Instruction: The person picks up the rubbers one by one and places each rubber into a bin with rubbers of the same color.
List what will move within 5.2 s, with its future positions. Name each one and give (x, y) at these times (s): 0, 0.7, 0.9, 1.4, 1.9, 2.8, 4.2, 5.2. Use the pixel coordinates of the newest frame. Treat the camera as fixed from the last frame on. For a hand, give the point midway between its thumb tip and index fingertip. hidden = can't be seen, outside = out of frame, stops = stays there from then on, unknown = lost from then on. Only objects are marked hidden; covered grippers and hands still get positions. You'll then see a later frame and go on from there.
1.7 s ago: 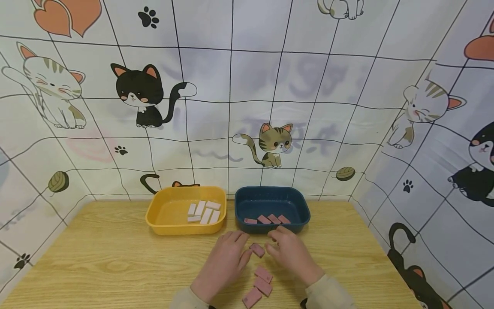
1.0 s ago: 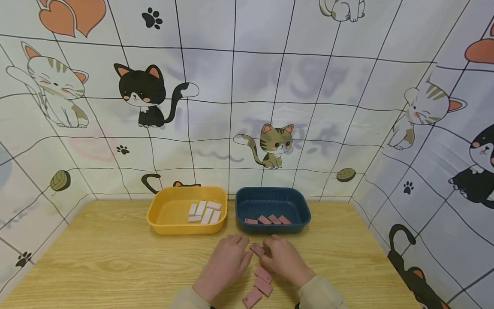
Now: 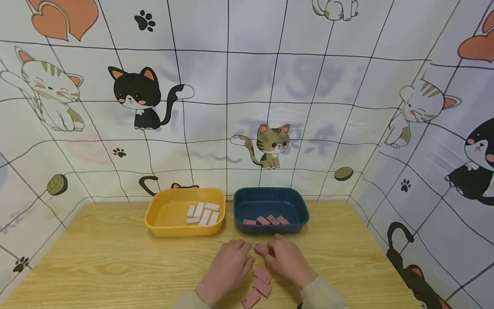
pink rubber eraser: (262, 249) (282, 231) (286, 227) (291, 218) (291, 213) (286, 212) (289, 216) (289, 216)
left hand: (255, 256) (257, 254) (259, 254) (265, 253) (268, 252) (267, 252) (264, 250) (257, 248)
right hand: (270, 256) (290, 238) (294, 234) (299, 225) (299, 219) (293, 214) (297, 217) (290, 227)

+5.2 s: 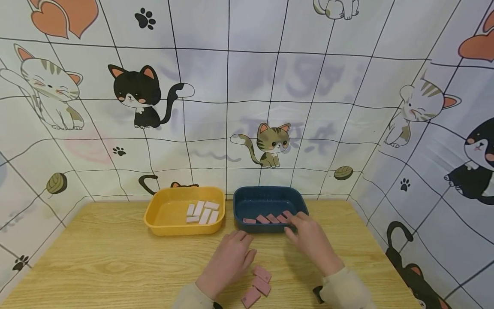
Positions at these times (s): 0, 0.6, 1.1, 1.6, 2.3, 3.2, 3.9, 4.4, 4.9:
pink rubber eraser: (262, 275) (262, 275) (262, 275) (262, 275) (263, 274) (263, 271) (271, 256) (273, 241) (271, 228)
right hand: (289, 226) (278, 246) (271, 261) (269, 272) (270, 278) (274, 282) (279, 262) (281, 246) (282, 234)

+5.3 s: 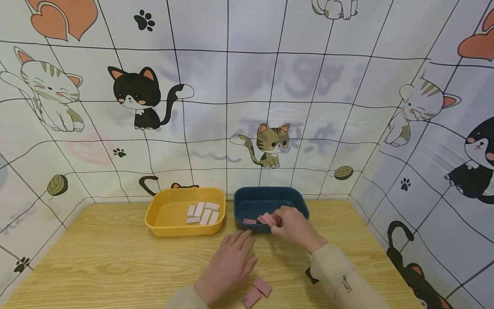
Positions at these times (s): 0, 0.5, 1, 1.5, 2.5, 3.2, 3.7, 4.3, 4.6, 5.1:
pink rubber eraser: (269, 220) (262, 210) (254, 209) (249, 212) (245, 216) stops
left hand: (258, 249) (260, 247) (260, 247) (258, 247) (258, 248) (259, 250) (253, 252) (250, 254) (250, 258) (250, 264)
right hand: (278, 226) (269, 216) (262, 214) (254, 215) (255, 210) (263, 222) (267, 240) (269, 266) (265, 280) (267, 295)

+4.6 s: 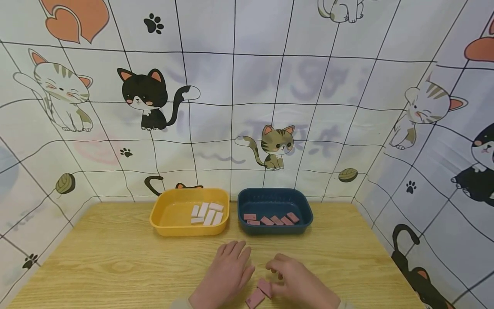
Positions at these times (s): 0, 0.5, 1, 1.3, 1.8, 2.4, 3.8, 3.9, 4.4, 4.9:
pink rubber eraser: (266, 288) (265, 287) (266, 288) (266, 288) (266, 287) (270, 270) (273, 218) (272, 216) (270, 209) (265, 206)
left hand: (254, 259) (254, 265) (257, 270) (257, 274) (257, 278) (256, 277) (258, 256) (258, 256) (259, 252) (260, 249)
right hand: (269, 281) (271, 296) (273, 298) (273, 297) (275, 296) (277, 277) (281, 223) (280, 221) (277, 212) (273, 208)

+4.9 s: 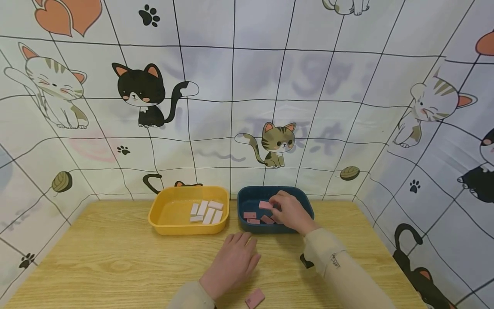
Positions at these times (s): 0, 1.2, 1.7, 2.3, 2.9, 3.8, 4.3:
right hand: (274, 207) (271, 210) (271, 211) (273, 208) (277, 211) (274, 237) (273, 251)

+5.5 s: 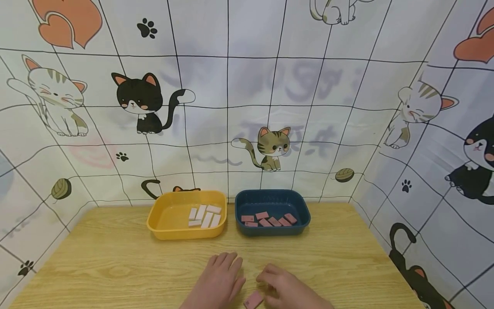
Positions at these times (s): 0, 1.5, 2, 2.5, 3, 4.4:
pink rubber eraser: (254, 300) (253, 301) (257, 296) (263, 285) (272, 267) (282, 229)
left hand: (246, 271) (241, 277) (243, 276) (246, 271) (252, 262) (261, 251)
right hand: (261, 292) (260, 301) (264, 299) (270, 288) (280, 270) (290, 235)

